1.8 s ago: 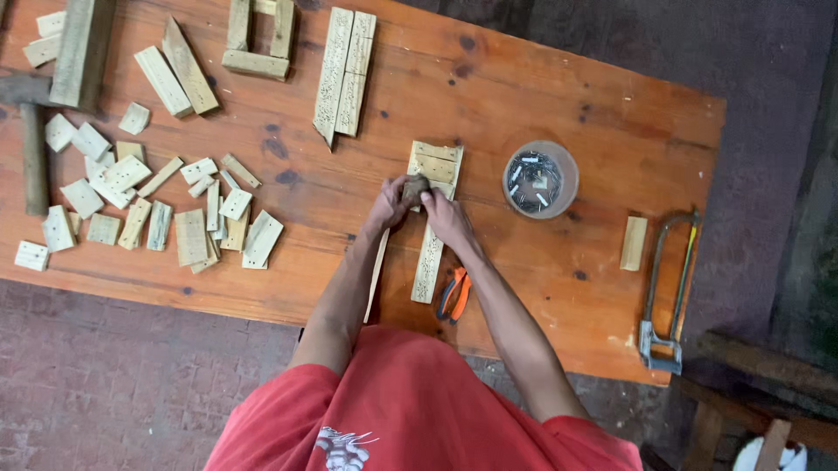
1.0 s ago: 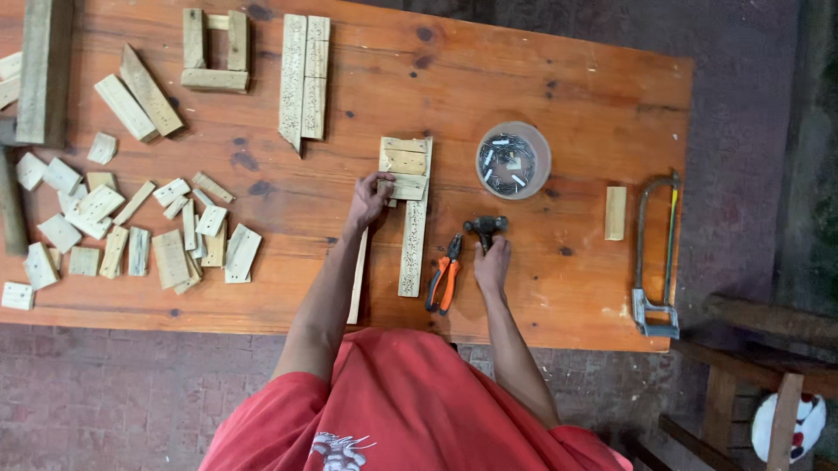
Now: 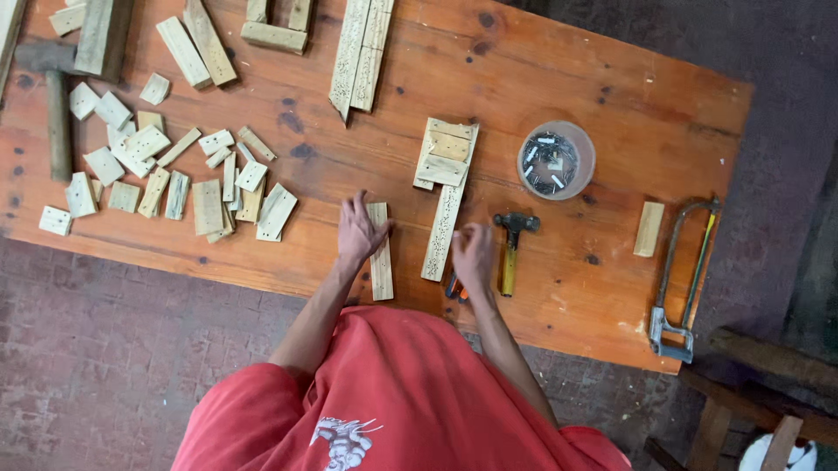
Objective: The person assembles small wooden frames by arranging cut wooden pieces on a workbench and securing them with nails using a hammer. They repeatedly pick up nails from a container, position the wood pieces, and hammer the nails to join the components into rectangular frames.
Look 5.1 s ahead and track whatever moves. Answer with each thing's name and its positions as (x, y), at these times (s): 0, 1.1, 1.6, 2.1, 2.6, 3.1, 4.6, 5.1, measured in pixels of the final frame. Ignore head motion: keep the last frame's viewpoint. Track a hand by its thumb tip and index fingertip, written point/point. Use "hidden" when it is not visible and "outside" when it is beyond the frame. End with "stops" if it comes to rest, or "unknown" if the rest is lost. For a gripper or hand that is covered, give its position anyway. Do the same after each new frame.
long plain wooden slat: (380, 251) (411, 237) stops
small wooden block with drilled holes: (251, 203) (251, 203) (251, 203) (251, 203) (251, 203) (251, 203) (298, 197) (399, 205)
left hand: (392, 223)/(365, 191) (428, 224)/(410, 201) (427, 223)/(409, 202) (398, 216)/(382, 205) (297, 222)/(299, 219) (212, 229)/(174, 192) (271, 198)/(275, 196) (401, 240)/(401, 212)
right hand: (456, 230)/(463, 228) (424, 248)/(455, 225) (424, 247)/(456, 225) (419, 235)/(444, 216) (315, 232)/(325, 213) (233, 233)/(247, 183) (295, 217)/(321, 202) (386, 226)/(402, 199)

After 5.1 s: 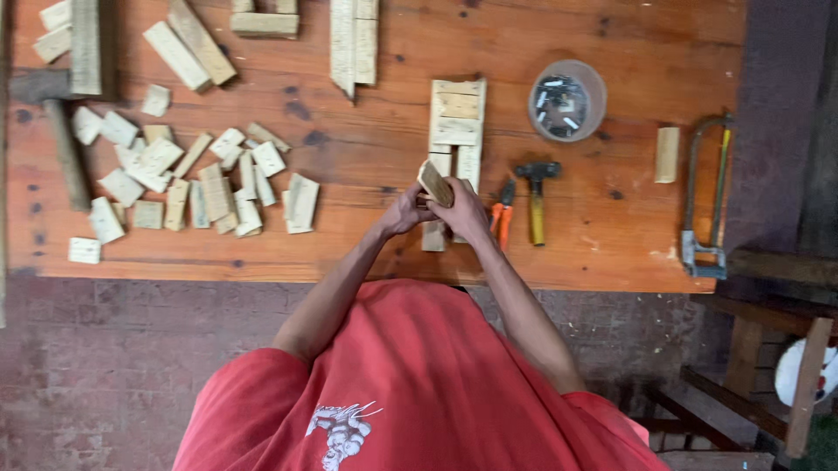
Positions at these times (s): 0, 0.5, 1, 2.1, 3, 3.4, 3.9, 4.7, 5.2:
small wooden block with drilled holes: (436, 183) (470, 181) (473, 172) stops
partly assembled wooden frame: (460, 136) (460, 136) (460, 136) (480, 152) stops
left hand: (443, 217)/(439, 190) (455, 186)/(450, 180) (459, 181)/(448, 170) (469, 209)/(437, 181) (468, 209)/(445, 184) (463, 199)/(444, 155) (465, 199)/(450, 159) (465, 198)/(451, 149) (455, 189)/(430, 162)
right hand: (428, 203)/(441, 177) (483, 190)/(491, 170) (482, 189)/(496, 163) (475, 198)/(506, 165) (481, 182)/(497, 154) (476, 187)/(505, 156) (475, 194)/(500, 164) (474, 192)/(500, 164) (480, 194)/(508, 175)

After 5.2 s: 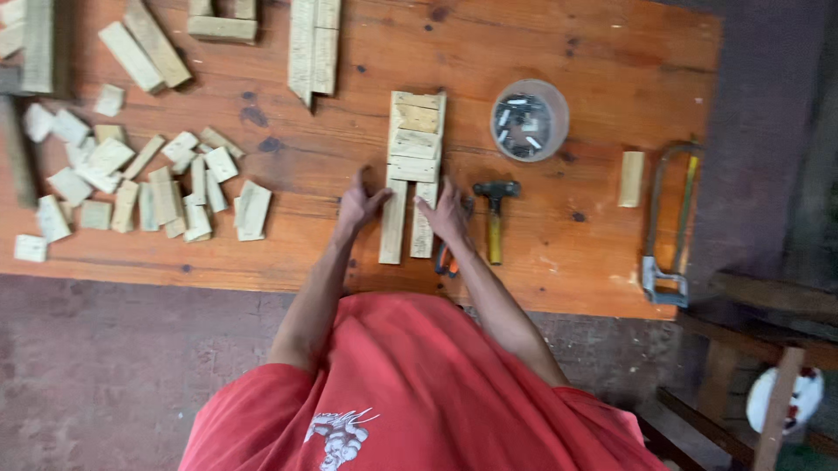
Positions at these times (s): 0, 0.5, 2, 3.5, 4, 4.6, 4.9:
yellow-handled hammer: (495, 213) (495, 213) (495, 213) (495, 213) (499, 204) (500, 200) (493, 189)
left hand: (393, 191)/(368, 164) (393, 194)/(381, 180) (495, 148)/(490, 149) (436, 185)/(433, 181) (431, 169)/(430, 167) stops
right hand: (416, 197)/(447, 175) (419, 206)/(440, 193) (515, 144)/(516, 146) (440, 194)/(444, 183) (493, 215)/(511, 211) (498, 209)/(508, 206) (497, 193)/(501, 195)

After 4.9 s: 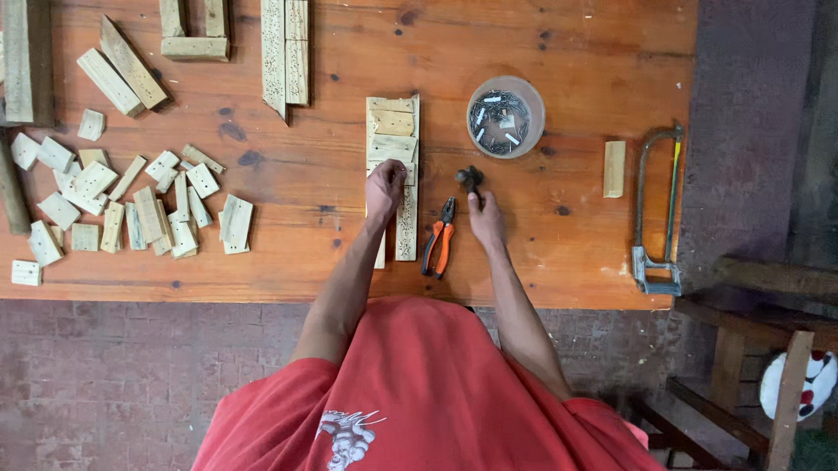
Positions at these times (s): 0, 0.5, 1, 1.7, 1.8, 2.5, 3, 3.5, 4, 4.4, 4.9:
yellow-handled hammer: (473, 190) (453, 183) (432, 180) (423, 181) (424, 180) (425, 175) (420, 174) (413, 176) (417, 175) (429, 182) (485, 206)
left hand: (404, 171)/(405, 168) (404, 175)/(404, 171) (407, 176)/(406, 174) (405, 177)/(404, 175) (406, 176)/(405, 173) (398, 173)/(390, 172) (397, 171)/(387, 170) (396, 172)/(386, 169) (399, 173)/(388, 172) (397, 169)/(386, 167) (408, 170)/(403, 167)
right hand: (471, 193)/(477, 195) (458, 177)/(446, 196) (437, 174)/(434, 197) (426, 176)/(429, 197) (428, 177)/(431, 197) (429, 172)/(430, 195) (424, 170)/(423, 194) (416, 174)/(419, 189) (419, 171)/(418, 189) (431, 186)/(432, 203) (482, 217)/(492, 209)

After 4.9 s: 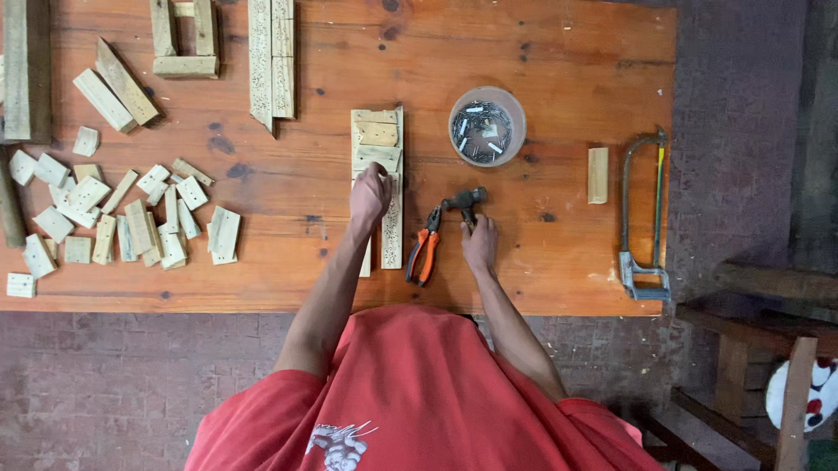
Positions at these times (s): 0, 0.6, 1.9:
left hand: (389, 179)/(383, 175) (437, 179)/(435, 181) (441, 165)/(440, 169)
right hand: (464, 224)/(474, 216) (492, 164)/(493, 163) (475, 150)/(475, 155)

